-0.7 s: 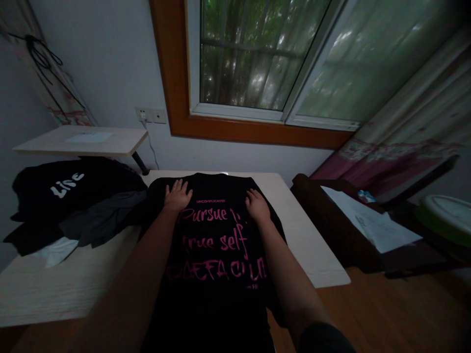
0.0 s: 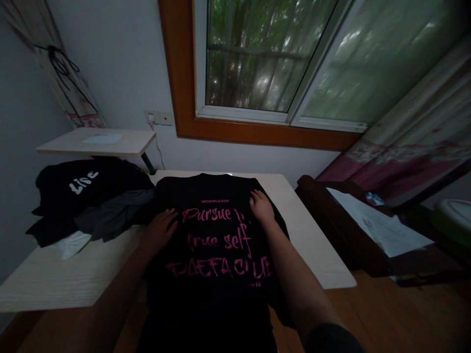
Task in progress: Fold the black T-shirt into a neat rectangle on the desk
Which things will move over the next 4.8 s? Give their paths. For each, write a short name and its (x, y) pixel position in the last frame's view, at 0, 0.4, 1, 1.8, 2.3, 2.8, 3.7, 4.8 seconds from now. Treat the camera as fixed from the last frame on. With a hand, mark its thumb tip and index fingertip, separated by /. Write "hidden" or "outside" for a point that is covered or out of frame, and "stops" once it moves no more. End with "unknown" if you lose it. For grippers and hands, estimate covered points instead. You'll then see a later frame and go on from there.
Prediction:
left hand: (176, 222)/(177, 214) (136, 224)/(126, 213) (162, 206)/(160, 190) (164, 231)/(163, 220) (158, 230)/(160, 225) (153, 231)/(158, 223) (160, 220)/(163, 219) (179, 186)/(177, 186)
right hand: (251, 199)/(251, 192) (252, 199)/(251, 192) (252, 199)/(251, 192) (250, 199)/(248, 193) (181, 221)/(181, 208) (205, 212)/(206, 191) (206, 208)/(208, 193) (212, 210)/(208, 202)

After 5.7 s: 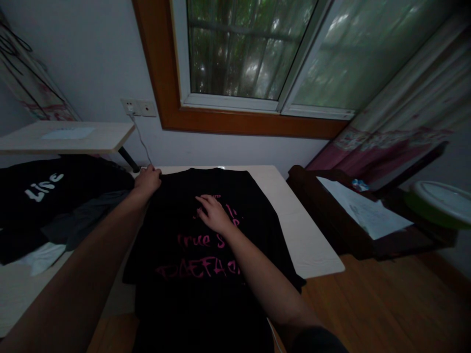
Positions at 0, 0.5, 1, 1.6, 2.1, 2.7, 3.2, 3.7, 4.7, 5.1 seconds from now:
black T-shirt with pink lettering: (209, 249) (209, 250) (209, 250) (210, 249) (210, 248) (210, 249) (210, 249) (210, 248) (207, 232) (207, 232)
left hand: (159, 179)/(161, 175) (158, 180)/(158, 176) (161, 194)/(159, 186) (146, 229)/(151, 216) (165, 211)/(171, 202) (182, 189)/(181, 180) (163, 197)/(158, 187) (159, 208)/(158, 196) (157, 186)/(153, 178) (154, 194)/(159, 192)
right hand: (199, 210)/(195, 198) (196, 215)/(193, 205) (185, 231)/(180, 225) (186, 229)/(182, 225) (189, 217)/(187, 212) (191, 217)/(188, 212) (225, 202)/(221, 199) (263, 202)/(263, 195) (253, 187)/(252, 180) (253, 191)/(249, 192)

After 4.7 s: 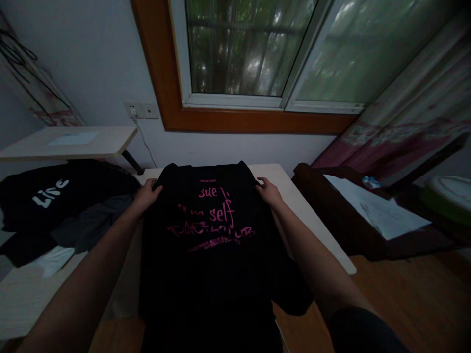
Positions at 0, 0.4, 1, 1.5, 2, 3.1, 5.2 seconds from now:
black T-shirt with pink lettering: (211, 233) (211, 234) (207, 225) (207, 225) (205, 218) (205, 218) (205, 224)
left hand: (161, 188)/(157, 181) (158, 196)/(163, 194) (160, 189)/(159, 179) (158, 201)/(165, 193) (155, 188)/(160, 179) (147, 219)/(153, 210) (132, 247)/(135, 228)
right hand: (257, 187)/(256, 180) (257, 191)/(253, 192) (252, 182)/(249, 179) (252, 189)/(251, 182) (251, 180)/(247, 177) (258, 211)/(253, 198) unknown

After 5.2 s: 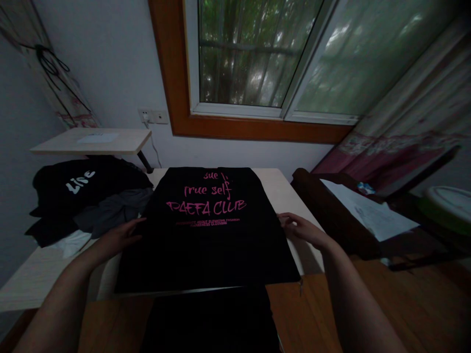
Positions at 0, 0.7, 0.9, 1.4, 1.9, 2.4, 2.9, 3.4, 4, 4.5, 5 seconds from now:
left hand: (143, 235)/(145, 219) (170, 254)/(170, 253) (168, 257)/(167, 253) (161, 258)/(161, 257) (137, 261)/(133, 260) (148, 279)/(148, 279) (143, 283)/(141, 287) (152, 215)/(153, 210) (157, 205)/(154, 199) (153, 213)/(154, 206) (158, 206)/(159, 198)

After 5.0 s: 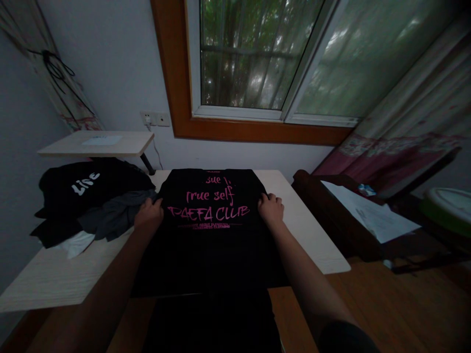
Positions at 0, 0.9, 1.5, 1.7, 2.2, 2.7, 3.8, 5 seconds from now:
left hand: (160, 208)/(161, 200) (161, 205)/(161, 197) (191, 200)/(188, 192) (187, 196)/(182, 189) (178, 197)/(181, 190) (168, 209)/(175, 199) (157, 218)/(163, 209) (148, 222)/(145, 212)
right hand: (262, 200)/(263, 194) (261, 195)/(261, 188) (261, 195)/(262, 189) (262, 193)/(262, 187) (246, 196)/(245, 186) (242, 202)/(242, 196) (272, 208)/(274, 201) (246, 197)/(243, 190)

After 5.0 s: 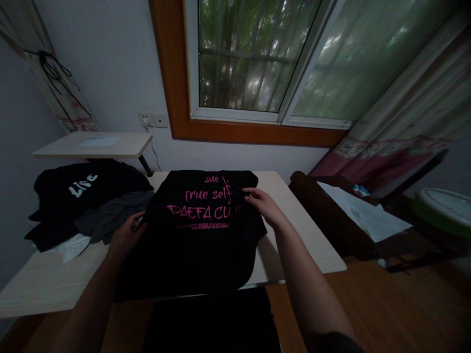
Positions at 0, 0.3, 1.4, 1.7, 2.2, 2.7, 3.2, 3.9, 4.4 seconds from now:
black T-shirt with pink lettering: (200, 226) (184, 226) (185, 227) (191, 228) (200, 226) (202, 226) (204, 224) (201, 224) (197, 224)
left hand: (146, 224)/(143, 214) (145, 224)/(142, 213) (150, 230)/(147, 213) (153, 238)/(155, 218) (158, 238)/(163, 225) (192, 234)/(189, 229) (211, 240)/(211, 237) (223, 255)/(227, 250) (186, 237)/(184, 228)
right hand: (244, 198)/(241, 191) (185, 220)/(178, 211) (230, 210)/(229, 203) (237, 210)/(235, 205) (245, 213)/(244, 207) (246, 210)/(244, 207) (236, 186)/(236, 180) (231, 181)/(233, 176) (228, 161)/(225, 165)

